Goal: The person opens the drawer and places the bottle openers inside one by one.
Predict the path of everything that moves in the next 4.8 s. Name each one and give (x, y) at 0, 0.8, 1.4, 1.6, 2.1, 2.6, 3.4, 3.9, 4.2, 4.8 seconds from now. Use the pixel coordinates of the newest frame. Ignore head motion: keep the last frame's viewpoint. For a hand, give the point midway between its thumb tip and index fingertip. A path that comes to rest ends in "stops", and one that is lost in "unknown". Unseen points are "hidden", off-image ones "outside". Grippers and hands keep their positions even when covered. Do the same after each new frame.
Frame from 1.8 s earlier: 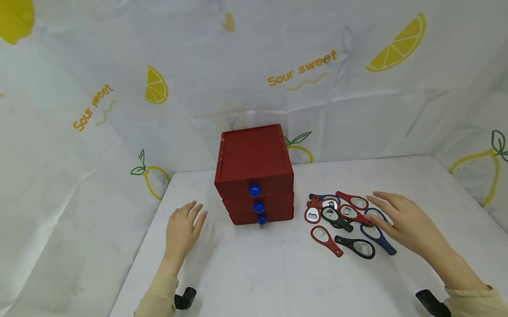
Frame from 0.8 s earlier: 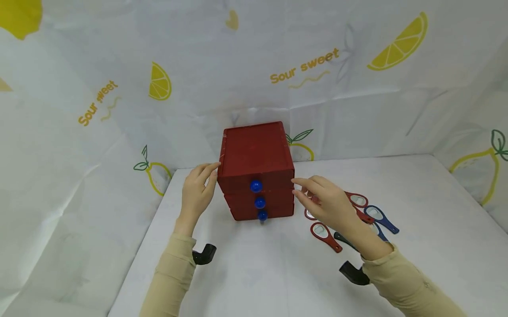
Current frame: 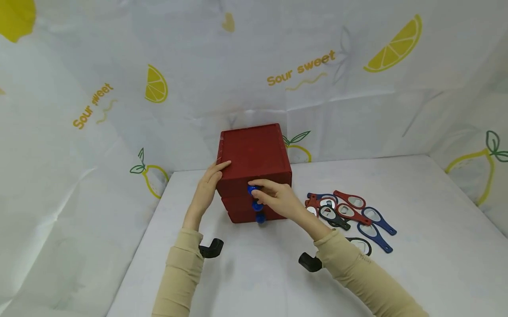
red drawer with blue knob: (254, 184) (254, 185) (254, 193) (254, 197) (254, 206) (255, 209) stops
right hand: (257, 189) (255, 191) (258, 208) (259, 216) (261, 229) (260, 236) (280, 249) (313, 244) (328, 241) (337, 246)

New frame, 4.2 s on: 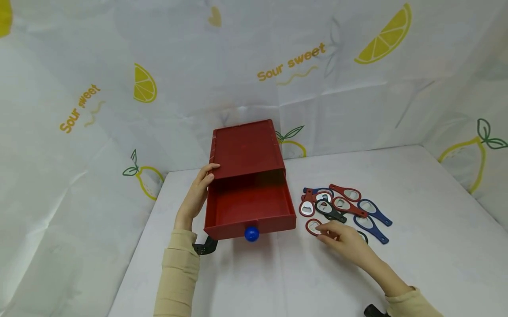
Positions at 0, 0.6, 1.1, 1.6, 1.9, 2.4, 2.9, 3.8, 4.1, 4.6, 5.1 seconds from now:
red bottle opener: (319, 231) (321, 231) (320, 231) (324, 226) (327, 214) (326, 194) (299, 184) (247, 193) (246, 201) (241, 204) (238, 204)
right hand: (324, 236) (334, 240) (337, 240) (340, 234) (344, 223) (345, 206) (317, 193) (264, 196) (261, 199) (257, 201) (252, 202)

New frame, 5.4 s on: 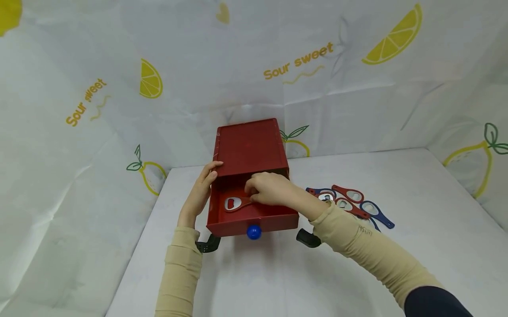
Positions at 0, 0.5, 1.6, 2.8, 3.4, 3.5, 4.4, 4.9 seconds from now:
black bottle opener: (332, 212) (332, 212) (332, 212) (332, 211) (333, 209) (334, 206) (325, 182) (304, 176)
right hand: (253, 197) (258, 187) (325, 180) (344, 216) (345, 216) (347, 213) (341, 190) (321, 184)

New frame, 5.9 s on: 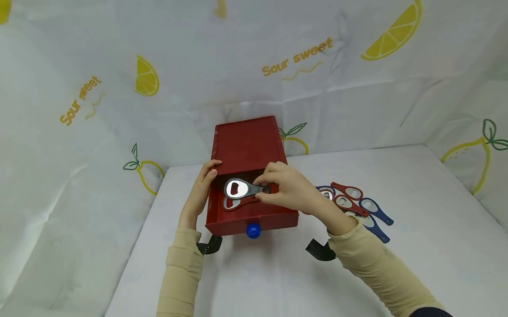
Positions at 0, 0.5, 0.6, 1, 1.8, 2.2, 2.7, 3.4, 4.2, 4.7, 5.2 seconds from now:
black bottle opener: (246, 189) (242, 207) (242, 209) (242, 212) stops
red bottle opener: (351, 205) (351, 205) (351, 205) (351, 205) (351, 205) (351, 205) (351, 205) (351, 205) (349, 205) (349, 202) (342, 189)
right hand: (262, 193) (256, 208) (255, 209) (255, 212) (252, 205) (255, 197) (282, 181) (335, 194) (364, 209) (364, 208) (357, 198)

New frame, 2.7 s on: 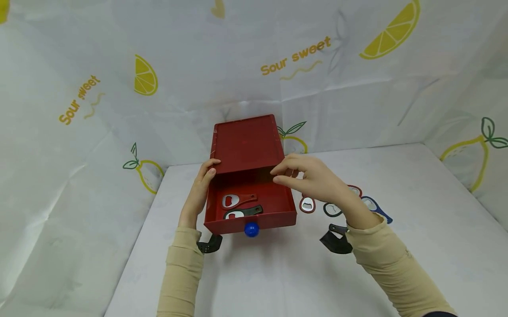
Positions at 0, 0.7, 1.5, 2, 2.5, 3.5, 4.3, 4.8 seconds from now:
red bottle opener: (349, 204) (349, 204) (349, 204) (348, 201) (341, 188) (289, 178) (269, 185) (268, 194)
right hand: (281, 180) (334, 193) (363, 207) (363, 206) (355, 197) (306, 185) (282, 189) (280, 194)

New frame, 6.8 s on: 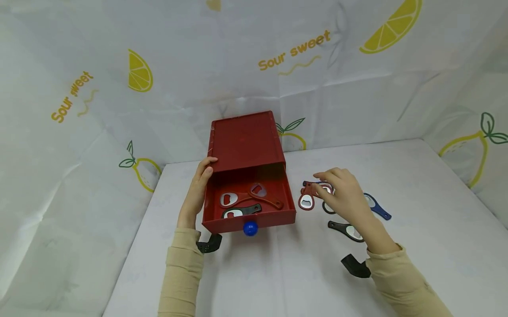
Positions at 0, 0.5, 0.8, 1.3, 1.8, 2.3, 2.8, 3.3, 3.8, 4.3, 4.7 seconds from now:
black bottle opener: (329, 207) (329, 207) (329, 207) (337, 205) (339, 204) (337, 195) (324, 181) (298, 172) (270, 189) (263, 202) (263, 210)
right hand: (320, 182) (342, 198) (347, 203) (349, 205) (350, 207) (349, 200) (337, 187) (311, 176) (284, 191) (274, 202) (273, 198)

